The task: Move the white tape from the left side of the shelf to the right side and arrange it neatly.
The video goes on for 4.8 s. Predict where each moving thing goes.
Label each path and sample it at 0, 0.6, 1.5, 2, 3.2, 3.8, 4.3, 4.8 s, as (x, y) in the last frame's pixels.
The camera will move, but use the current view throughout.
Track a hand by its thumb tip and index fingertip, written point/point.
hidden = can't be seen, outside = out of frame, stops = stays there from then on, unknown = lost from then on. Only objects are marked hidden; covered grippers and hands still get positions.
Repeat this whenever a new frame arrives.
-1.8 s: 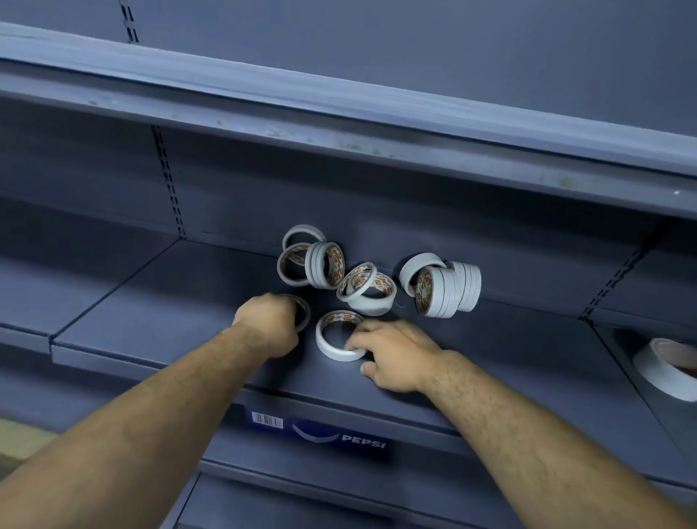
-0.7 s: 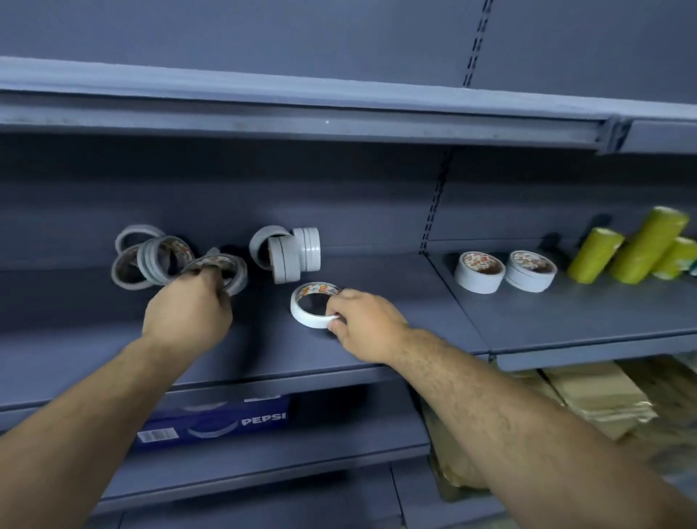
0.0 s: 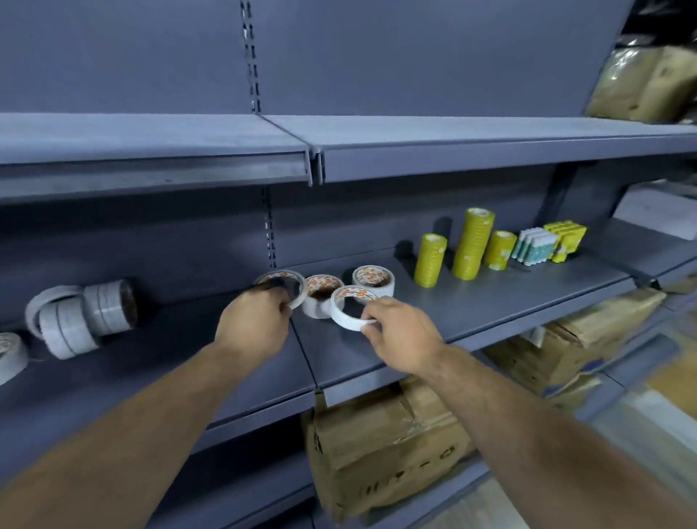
white tape roll: (280, 290) (320, 269) (321, 274) (324, 275) (329, 283) (328, 283) (331, 281) (321, 284)
white tape roll: (355, 308) (385, 262) (376, 271) stops
left hand: (279, 302)/(281, 307) (323, 279)/(331, 274) (325, 281)/(325, 284) (325, 282)/(324, 289) (331, 298)/(329, 292) (327, 302)/(329, 290) (334, 299)/(332, 291) (370, 278)/(368, 270)
right hand: (364, 325)/(364, 323) (390, 273)/(387, 270) (376, 280)/(375, 278) (375, 285)/(377, 282) (389, 290)/(380, 280) (387, 291)/(380, 282) (377, 284)/(373, 280) (377, 258)/(389, 258)

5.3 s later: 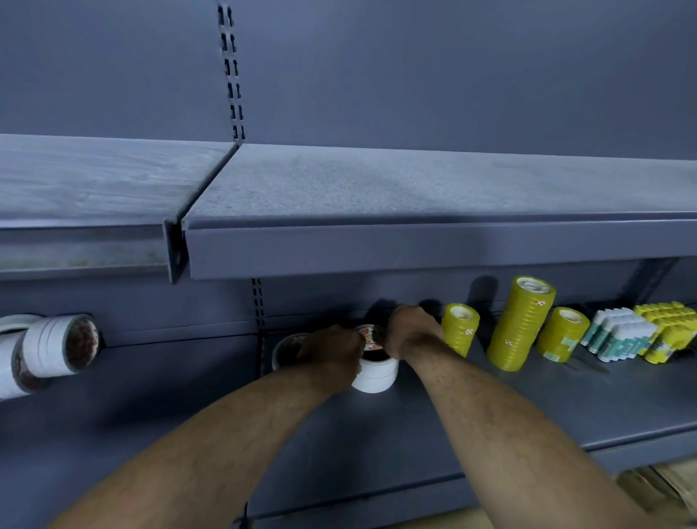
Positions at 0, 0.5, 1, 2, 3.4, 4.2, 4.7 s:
left hand: (358, 362)/(356, 344) (347, 336)/(333, 295) (199, 391)/(185, 340) outside outside outside outside
right hand: (395, 341)/(398, 331) (364, 317)/(371, 304) (259, 352)/(258, 325) (19, 425)/(36, 388) outside outside outside

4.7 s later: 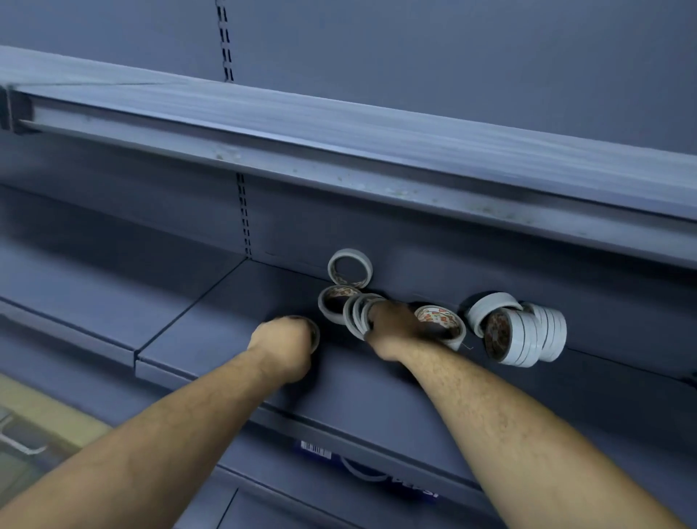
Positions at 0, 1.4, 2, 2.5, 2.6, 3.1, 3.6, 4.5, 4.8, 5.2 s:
thin white tape roll: (298, 334) (366, 325) outside outside outside outside outside outside outside outside
thin white tape roll: (376, 315) (504, 358) outside outside outside outside outside outside outside outside
left hand: (298, 349)/(301, 349) (365, 358)/(377, 336) outside outside outside outside outside outside outside outside
right hand: (376, 335)/(368, 326) (511, 385)/(517, 389) outside outside outside outside outside outside outside outside

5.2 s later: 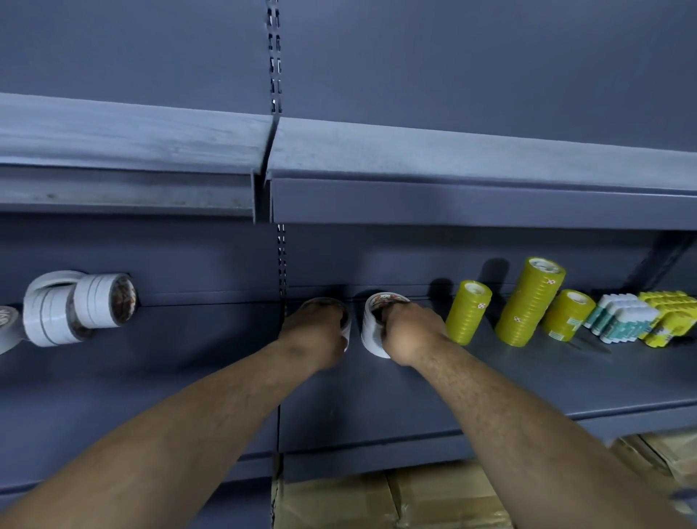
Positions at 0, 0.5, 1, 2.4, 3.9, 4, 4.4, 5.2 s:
thin white tape roll: hidden hidden outside outside outside outside outside (264, 330)
thin white tape roll: hidden hidden hidden outside outside outside outside (344, 389)
left hand: (341, 336)/(340, 324) (342, 335)/(334, 290) (231, 367)/(217, 318) outside outside outside outside (250, 361)/(253, 362)
right hand: (398, 341)/(390, 322) (372, 328)/(384, 320) (300, 347)/(304, 319) outside outside outside outside (354, 421)/(349, 405)

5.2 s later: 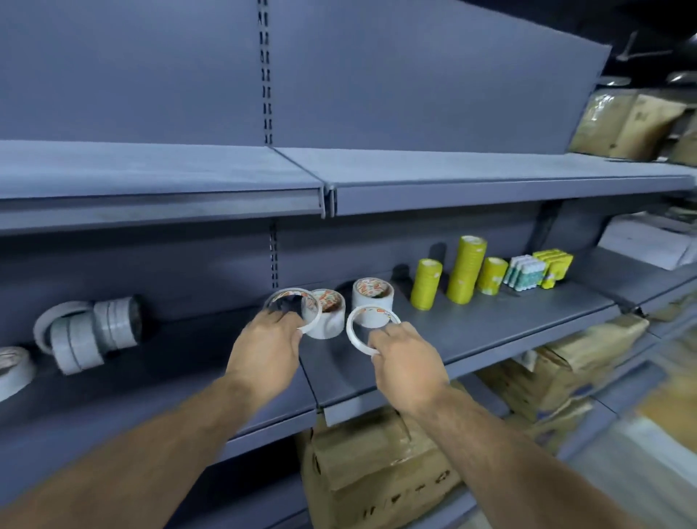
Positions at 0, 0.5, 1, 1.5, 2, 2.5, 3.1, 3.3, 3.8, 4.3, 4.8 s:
thin white tape roll: (293, 311) (323, 288) (323, 295) (319, 301) (319, 301) (318, 302) (323, 300) stops
thin white tape roll: (374, 329) (397, 291) (380, 282) (378, 279) (370, 282) (368, 289) (369, 288) (371, 287) stops
left hand: (292, 332)/(295, 333) (324, 296)/(331, 295) (334, 299)/(335, 297) (327, 305)/(330, 311) (329, 309)/(330, 305) (328, 312)/(326, 302) (345, 303)/(336, 286) (350, 282)/(337, 254) (256, 338)/(224, 301) outside outside
right hand: (380, 354)/(374, 345) (402, 308)/(396, 301) (393, 291)/(379, 280) (392, 283)/(381, 278) (385, 288)/(381, 289) (383, 295)/(375, 289) (370, 295)/(367, 284) (365, 281)/(364, 272) (280, 325)/(268, 305) (28, 464)/(20, 424) outside

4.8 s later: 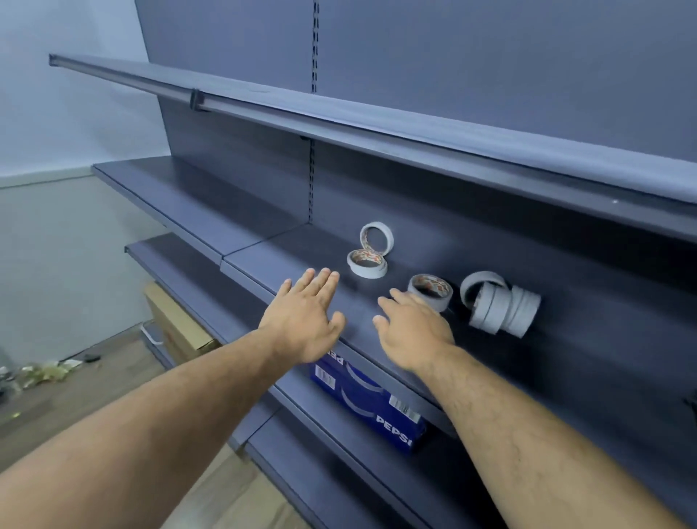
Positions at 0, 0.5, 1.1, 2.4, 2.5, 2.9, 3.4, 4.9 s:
thin white tape roll: (367, 259) (367, 259) (361, 260) (350, 237) (359, 237) (435, 278) (685, 447) outside
thin white tape roll: hidden hidden hidden (367, 252) (377, 254) (466, 302) outside outside
left hand: (339, 308)/(335, 269) (344, 264)/(349, 242) (341, 258)/(353, 258) (338, 241)/(350, 237) (347, 242)/(360, 235) (419, 282)/(425, 288) (664, 465)/(640, 467) outside
right hand: (379, 314)/(382, 297) (377, 278)/(383, 278) (376, 268)/(377, 271) (365, 261)/(363, 247) (372, 264)/(371, 249) (457, 319)/(463, 302) outside outside

